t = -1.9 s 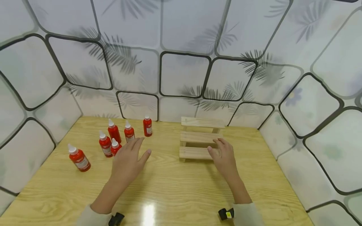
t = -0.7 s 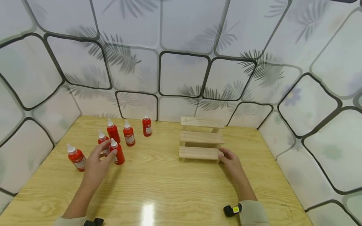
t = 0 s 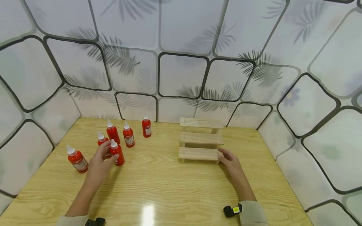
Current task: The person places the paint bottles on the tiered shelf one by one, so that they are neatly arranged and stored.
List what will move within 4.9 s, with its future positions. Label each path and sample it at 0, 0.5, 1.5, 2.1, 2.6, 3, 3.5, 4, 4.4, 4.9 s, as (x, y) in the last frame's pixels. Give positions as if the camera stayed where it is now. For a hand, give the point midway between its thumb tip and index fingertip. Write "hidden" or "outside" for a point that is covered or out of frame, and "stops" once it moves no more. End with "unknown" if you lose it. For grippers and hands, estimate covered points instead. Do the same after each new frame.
red paint bottle with white cap: (117, 153) (118, 153) (161, 127) (183, 113) (190, 112) stops
left hand: (116, 146) (118, 144) (160, 118) (184, 103) (192, 103) (189, 104) (163, 116) (137, 124) (127, 128) (128, 129)

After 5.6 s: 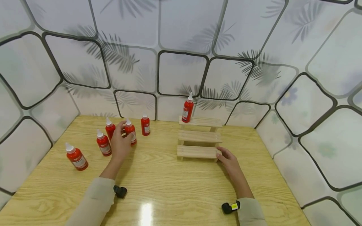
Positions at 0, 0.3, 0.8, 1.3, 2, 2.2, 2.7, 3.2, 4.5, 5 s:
red paint bottle with white cap: (131, 132) (137, 132) (163, 132) (193, 125) (205, 113) (206, 112) stops
left hand: (130, 126) (137, 125) (164, 125) (196, 119) (208, 107) (208, 106) (208, 103) (209, 102) (150, 118) (144, 115)

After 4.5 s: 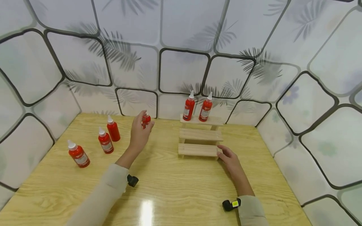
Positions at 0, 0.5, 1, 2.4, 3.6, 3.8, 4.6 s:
red paint bottle with white cap: (147, 121) (147, 121) (147, 123) (163, 126) (219, 120) (221, 116) (223, 109)
left hand: (151, 116) (145, 113) (147, 115) (162, 119) (222, 113) (224, 109) (226, 103)

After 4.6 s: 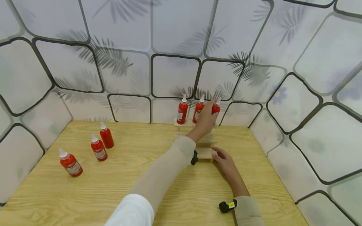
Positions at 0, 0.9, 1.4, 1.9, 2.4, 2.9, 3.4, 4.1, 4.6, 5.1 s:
red paint bottle with white cap: (98, 149) (98, 149) (98, 149) (98, 149) (98, 149) (98, 149) (98, 148) (100, 148) (114, 145) (145, 140)
left hand: (218, 105) (220, 103) (198, 116) (164, 132) (125, 139) (98, 141) (95, 141) (97, 139) (114, 137) (145, 132)

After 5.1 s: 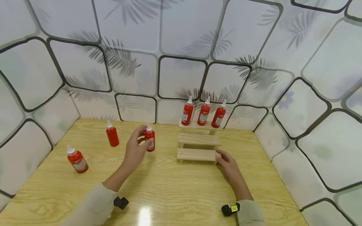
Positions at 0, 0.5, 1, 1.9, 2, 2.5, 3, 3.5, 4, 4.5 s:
red paint bottle with white cap: (150, 139) (177, 132) (188, 129) stops
red paint bottle with white cap: (113, 135) (113, 135) (113, 135) (113, 135) (113, 135) (113, 135) (113, 135) (112, 135) (113, 135) (120, 137)
left hand: (150, 132) (178, 125) (190, 122) (173, 123) (165, 123) (124, 122) (109, 125) (110, 127) (112, 128) (120, 128)

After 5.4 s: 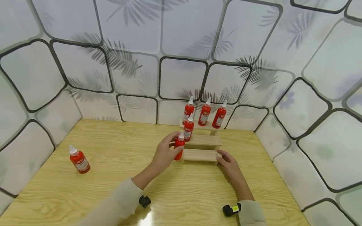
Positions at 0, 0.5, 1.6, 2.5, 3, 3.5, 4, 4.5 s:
red paint bottle with white cap: (179, 148) (202, 140) (207, 127) (205, 129) stops
left hand: (182, 139) (206, 133) (208, 122) (207, 123) (176, 136) (133, 145) (80, 149) (76, 152)

